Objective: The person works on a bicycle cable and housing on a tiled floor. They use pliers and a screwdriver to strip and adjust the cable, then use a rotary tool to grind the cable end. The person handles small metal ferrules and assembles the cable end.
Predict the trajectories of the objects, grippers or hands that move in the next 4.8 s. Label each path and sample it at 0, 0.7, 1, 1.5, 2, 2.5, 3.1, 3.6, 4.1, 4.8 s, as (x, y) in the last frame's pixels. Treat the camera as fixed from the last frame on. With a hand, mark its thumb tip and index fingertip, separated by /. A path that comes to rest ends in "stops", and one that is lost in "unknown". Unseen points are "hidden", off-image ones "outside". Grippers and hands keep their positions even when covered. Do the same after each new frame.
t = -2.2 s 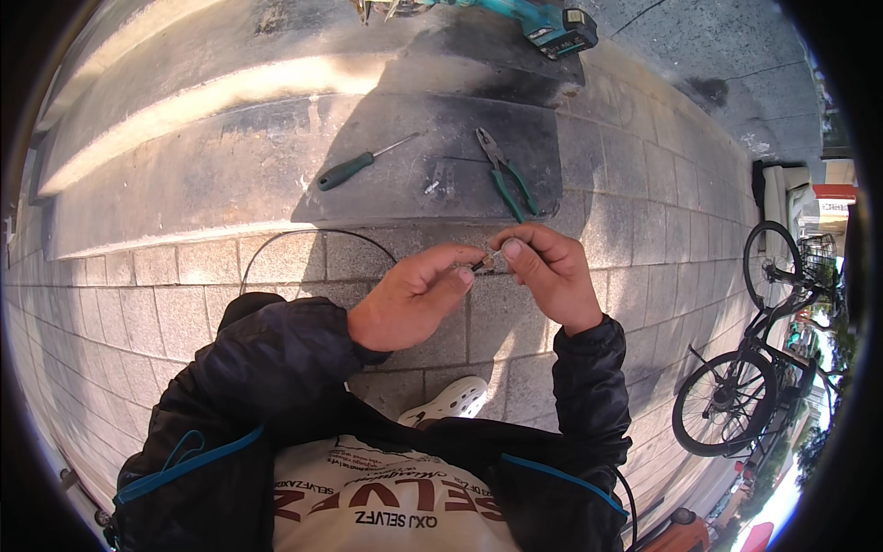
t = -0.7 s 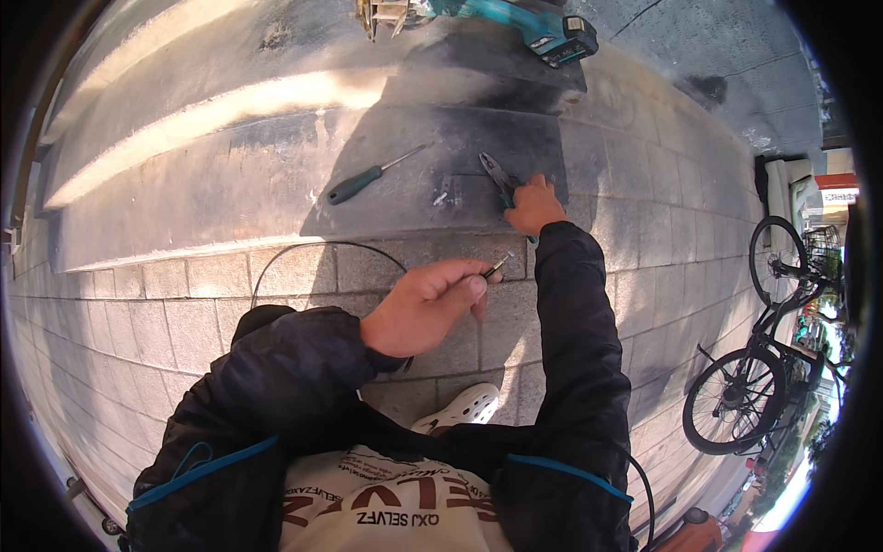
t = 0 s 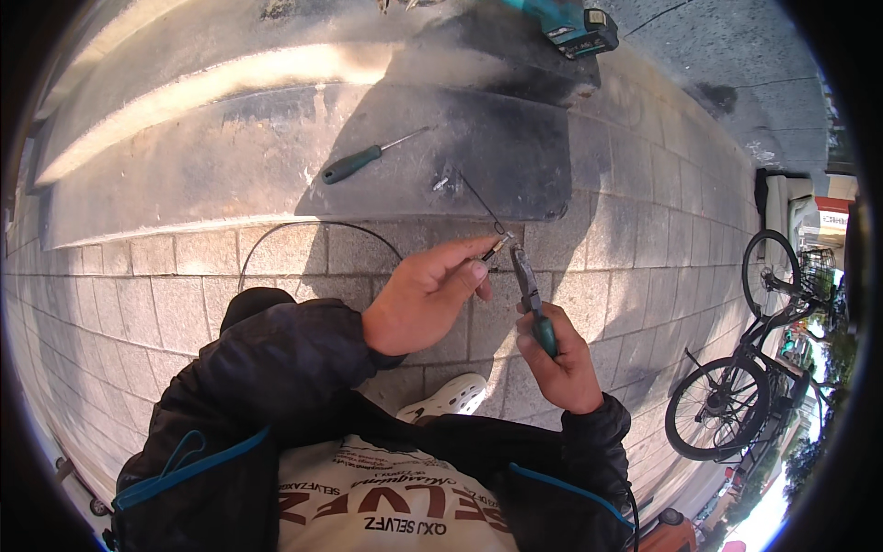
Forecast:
green-handled pliers: (533, 297) (518, 311) (516, 318) (514, 309) (515, 306) (512, 312) (519, 306) (524, 303) (522, 294) (518, 304)
black bicycle cable: (324, 222) (323, 222) (322, 223) (322, 224) (320, 222) (321, 223) (337, 230) (413, 230) stops
left hand: (478, 273)/(494, 248) (470, 280)/(481, 255) (475, 283)/(477, 260) (478, 282)/(479, 264) (479, 281)/(483, 264) (481, 289)/(485, 269) (492, 287)/(510, 293) (503, 287)/(517, 309) (498, 280)/(509, 290) (489, 289)/(493, 274)
right hand: (526, 342)/(525, 319) (517, 353)/(516, 337) (521, 360)/(518, 345) (520, 354)/(515, 337) (511, 336)/(525, 321) (497, 339)/(507, 328) (508, 322)/(509, 295) (506, 307)/(510, 300) (513, 312)/(519, 300) (507, 328)/(513, 332)

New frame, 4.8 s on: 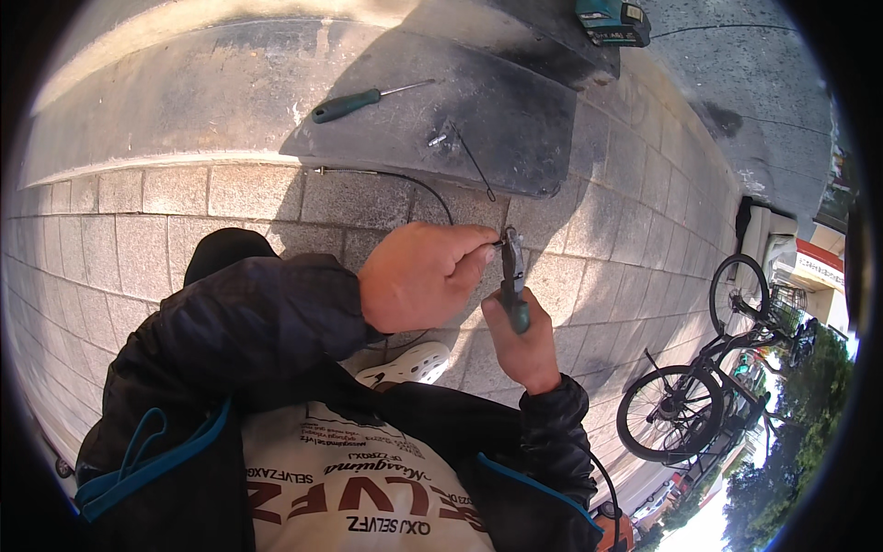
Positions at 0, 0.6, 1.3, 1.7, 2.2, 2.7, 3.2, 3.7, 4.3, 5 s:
green-handled pliers: (513, 279) (509, 277) (505, 294) (504, 288) (511, 291) (505, 285) (486, 292) (534, 268) (492, 289) (491, 286)
black bicycle cable: (408, 178) (410, 181) (433, 187) (434, 186) (442, 186) (464, 202) (488, 218) (501, 234) (502, 245) (502, 247)
left hand: (482, 258)/(487, 242) (474, 248)/(483, 239) (484, 270)/(488, 256) (484, 265)/(484, 253) (480, 273)/(487, 255) (474, 261)/(474, 250) (468, 264)/(452, 271) (457, 263)/(450, 269) (448, 265)/(443, 266) (449, 262)/(442, 267)
right hand: (489, 302)/(494, 307) (499, 306)/(501, 302) (486, 320)/(489, 329) (488, 316)/(489, 318) (498, 323)/(504, 316) (505, 329)/(508, 313) (498, 342)/(490, 329) (509, 327)/(499, 312) (511, 335)/(501, 324) (504, 333)/(495, 327)

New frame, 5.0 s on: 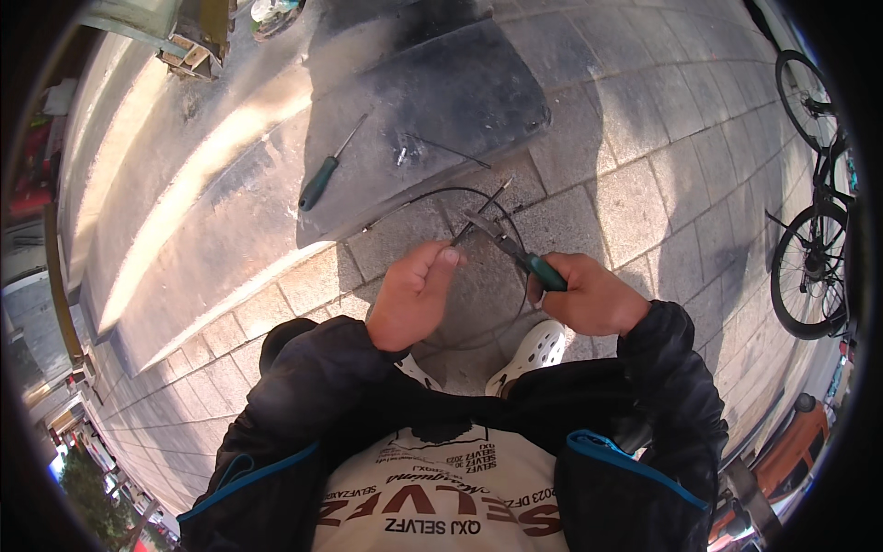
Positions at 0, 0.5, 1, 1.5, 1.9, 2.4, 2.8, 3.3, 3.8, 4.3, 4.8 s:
green-handled pliers: (515, 250) (517, 249) (549, 208) (563, 199) (525, 239) (507, 248) (572, 204) (533, 259) (508, 117) (457, 70) (457, 70)
black bicycle cable: (499, 208) (498, 209) (501, 213) (505, 212) (495, 219) (499, 220) (505, 229) (491, 223) (474, 271) (397, 360) (430, 369)
left hand: (452, 254)/(459, 260) (452, 252)/(457, 258) (449, 257)/(456, 259) (446, 255)/(455, 261) (441, 261)/(450, 266) (436, 264)/(445, 270) (442, 272)/(450, 275) (439, 242)/(450, 246) (414, 225)/(437, 228) (290, 186)/(314, 188) (326, 198)/(347, 206)
right hand: (554, 289)/(543, 288) (558, 285)/(547, 284) (561, 277)/(552, 277) (575, 260)/(565, 260) (570, 271)/(556, 271) (560, 278)/(548, 277) (590, 248)/(581, 248) (570, 294)/(560, 286) (511, 151)/(513, 132) (448, 239)/(443, 222) (422, 217)/(420, 204)

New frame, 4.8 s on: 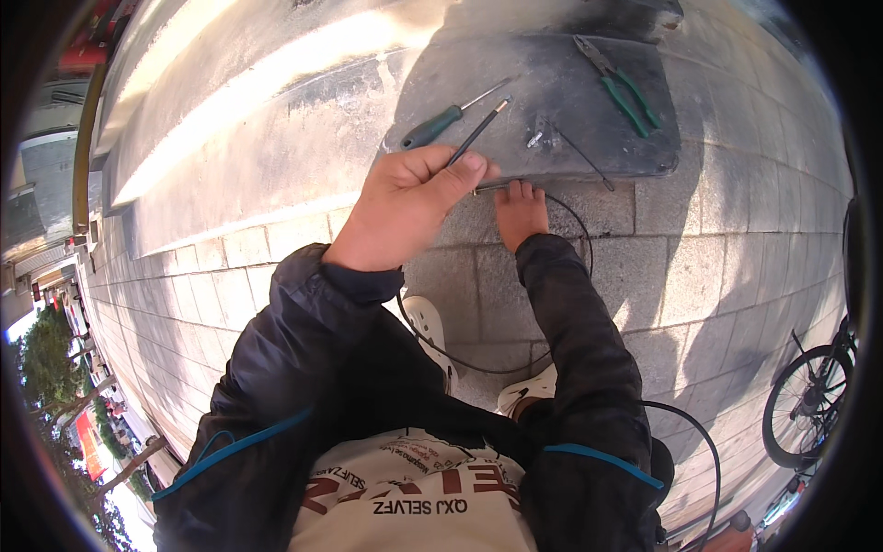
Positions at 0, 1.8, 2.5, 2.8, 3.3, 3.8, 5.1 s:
black bicycle cable: (476, 367) (560, 259) (562, 262) (561, 260) (564, 264) stops
left hand: (478, 156)/(487, 173) (575, 275)/(570, 284) (574, 282)/(570, 287) stops
right hand: (509, 205)/(511, 191) (619, 285)/(609, 253) (615, 284)/(602, 265) (612, 294)/(601, 264) (629, 281)/(618, 267) (619, 281)/(601, 266) (616, 296)/(611, 278)

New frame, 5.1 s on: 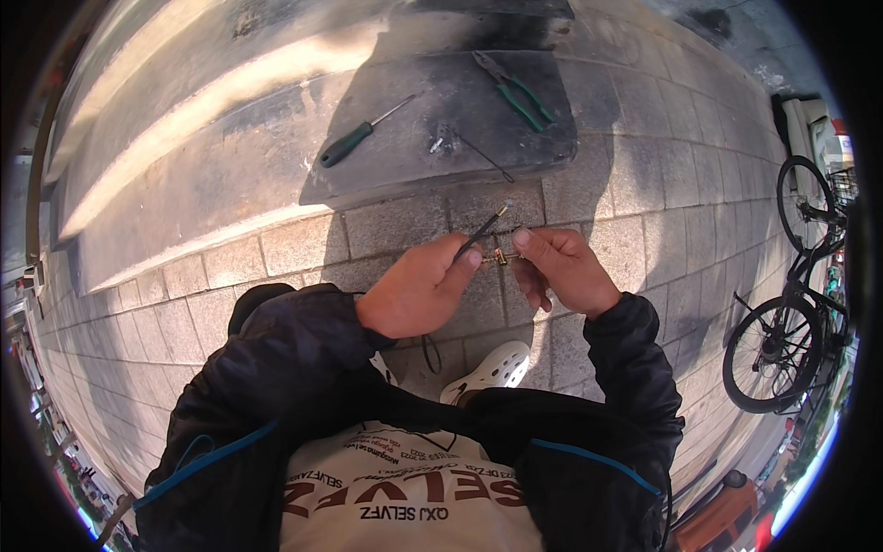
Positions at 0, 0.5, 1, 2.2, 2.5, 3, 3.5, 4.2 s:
black bicycle cable: (468, 244) (473, 245) (475, 244) (494, 290) (483, 276) (444, 250) (447, 242) (468, 244)
thin metal coil spring: (487, 259) (492, 259) (490, 259) (570, 224) (579, 214) (519, 142) (459, 96) (459, 96)
brass barrel pin: (499, 257) (507, 258) (512, 257) hidden hidden hidden (487, 114) (487, 114)
small metal adjusting nut: (517, 254) (532, 260) (532, 250) hidden hidden hidden hidden (491, 129)
left hand: (476, 259)/(475, 263) (479, 260)/(472, 267) (478, 258)/(476, 262) (507, 295)/(517, 311) (499, 285)/(506, 297) (456, 266)/(467, 283) (458, 254)/(469, 271) (480, 257)/(487, 273)
right hand: (520, 265)/(513, 251) (530, 247)/(521, 246) (530, 243)/(520, 243) (590, 219)/(587, 218) (618, 192)/(612, 195) (561, 137)/(561, 149) (495, 121)/(504, 111) (547, 171)/(524, 190)

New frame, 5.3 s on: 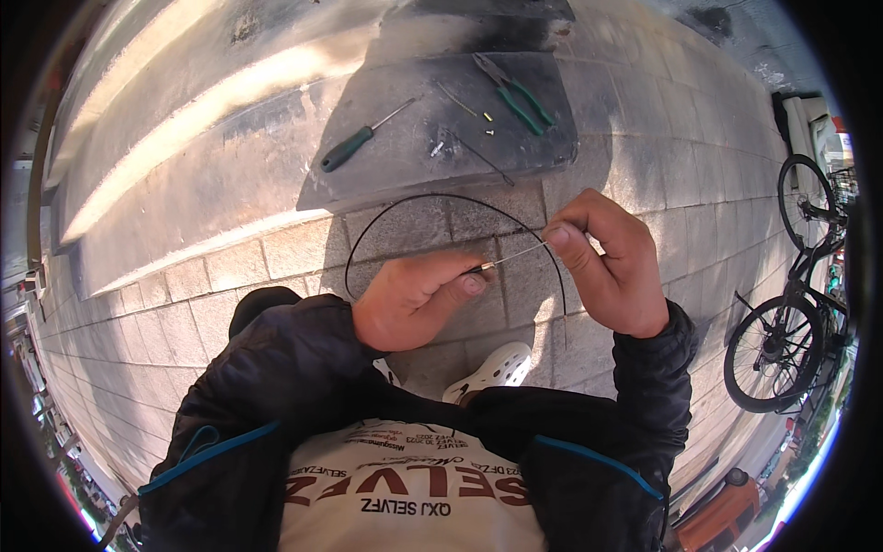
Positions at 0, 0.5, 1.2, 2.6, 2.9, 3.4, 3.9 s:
black bicycle cable: (455, 196) (467, 205) (462, 204) (458, 200) (442, 198) (479, 179) (465, 155)
left hand: (478, 287)/(489, 270) (451, 297)/(460, 277) (442, 282)/(458, 264) (460, 284)/(462, 278) (460, 269)/(469, 270) (432, 227)/(447, 230) (402, 185)/(423, 197)
right hand: (555, 237)/(559, 234) (544, 269)/(547, 258) (546, 247)/(544, 241) (484, 275)/(479, 260) (499, 252)/(489, 242) (484, 39)/(490, 20) outside

